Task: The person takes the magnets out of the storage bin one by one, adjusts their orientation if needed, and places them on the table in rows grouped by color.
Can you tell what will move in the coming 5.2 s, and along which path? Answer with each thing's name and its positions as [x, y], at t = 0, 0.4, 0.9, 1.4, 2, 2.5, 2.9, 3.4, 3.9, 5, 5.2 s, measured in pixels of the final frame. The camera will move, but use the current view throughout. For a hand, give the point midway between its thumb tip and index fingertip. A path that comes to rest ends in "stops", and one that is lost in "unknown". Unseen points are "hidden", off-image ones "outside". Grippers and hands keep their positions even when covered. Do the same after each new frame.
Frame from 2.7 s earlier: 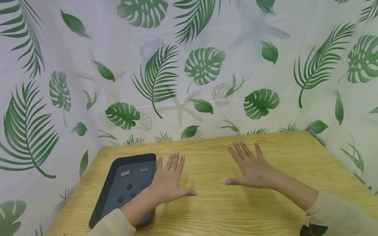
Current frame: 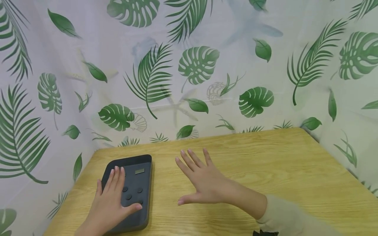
round black magnet: [140, 201] [140, 201] [140, 201] [140, 201] [140, 201] [140, 201] [140, 201] [140, 201] [140, 201] [147, 200] [148, 199]
round black magnet: [116, 203] [116, 203] [116, 203] [116, 203] [116, 203] [116, 203] [116, 203] [116, 203] [116, 203] [123, 202] [124, 200]
left hand: [143, 179] [137, 182] [130, 187] [122, 193] [113, 196] [113, 201] stops

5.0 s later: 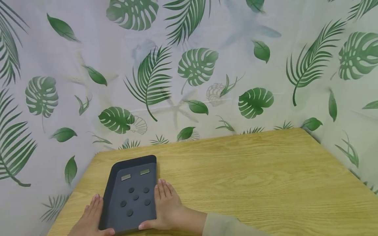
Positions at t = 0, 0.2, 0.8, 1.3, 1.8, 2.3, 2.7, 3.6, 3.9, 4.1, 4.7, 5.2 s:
dark gray storage bin: [131, 193] [132, 192] [138, 191] [143, 187] [149, 187] [154, 186] [159, 185] [167, 185] [170, 183] [172, 182] hidden hidden
round black magnet: [147, 202] [148, 201] [154, 199] [158, 195] [164, 194] [169, 194] [173, 194] [181, 193] [184, 192] [187, 191] hidden hidden
round black magnet: [123, 204] [124, 203] [130, 200] [134, 196] [140, 195] [146, 194] [150, 194] [158, 193] [160, 192] [163, 190] hidden hidden

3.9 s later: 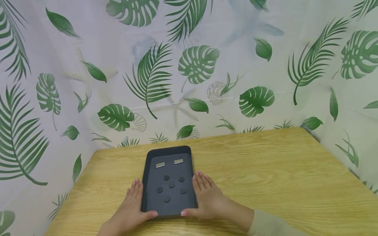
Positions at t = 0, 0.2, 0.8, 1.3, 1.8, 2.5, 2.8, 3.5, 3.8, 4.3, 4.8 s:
dark gray storage bin: [169, 182] [172, 181] hidden hidden [192, 179] [200, 180] [206, 181] stops
round black magnet: [183, 191] [186, 190] hidden hidden [206, 188] [214, 189] [220, 191] stops
round black magnet: [159, 190] [162, 189] hidden hidden [182, 187] [189, 188] [194, 189] stops

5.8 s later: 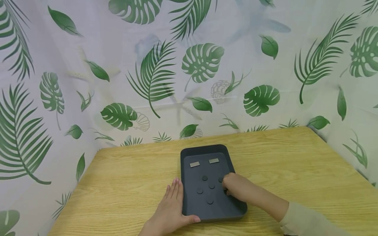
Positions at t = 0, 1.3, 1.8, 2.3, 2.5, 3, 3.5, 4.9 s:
round black magnet: [226, 191] [220, 176] [231, 165] [241, 156] [243, 155] [248, 153] [251, 155] [248, 158]
right hand: [229, 188] [223, 173] [232, 162] [241, 154] [244, 152] [248, 150] [250, 152] [247, 156]

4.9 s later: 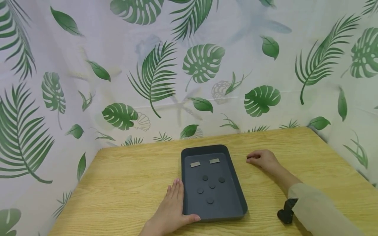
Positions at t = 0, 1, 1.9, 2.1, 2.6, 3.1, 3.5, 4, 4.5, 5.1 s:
right hand: [247, 156] [249, 157] [244, 163] [240, 164] [229, 171] [219, 179] [213, 184] [208, 191] [205, 188] [205, 186]

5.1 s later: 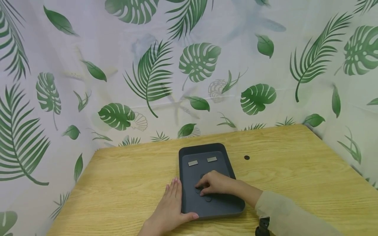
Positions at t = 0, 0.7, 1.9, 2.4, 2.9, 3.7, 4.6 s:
round black magnet: [198, 190] [199, 191] [206, 175] [218, 163] [229, 160] [246, 158] [255, 153]
right hand: [203, 185] [204, 187] [210, 173] [221, 161] [232, 158] [246, 156] [254, 152]

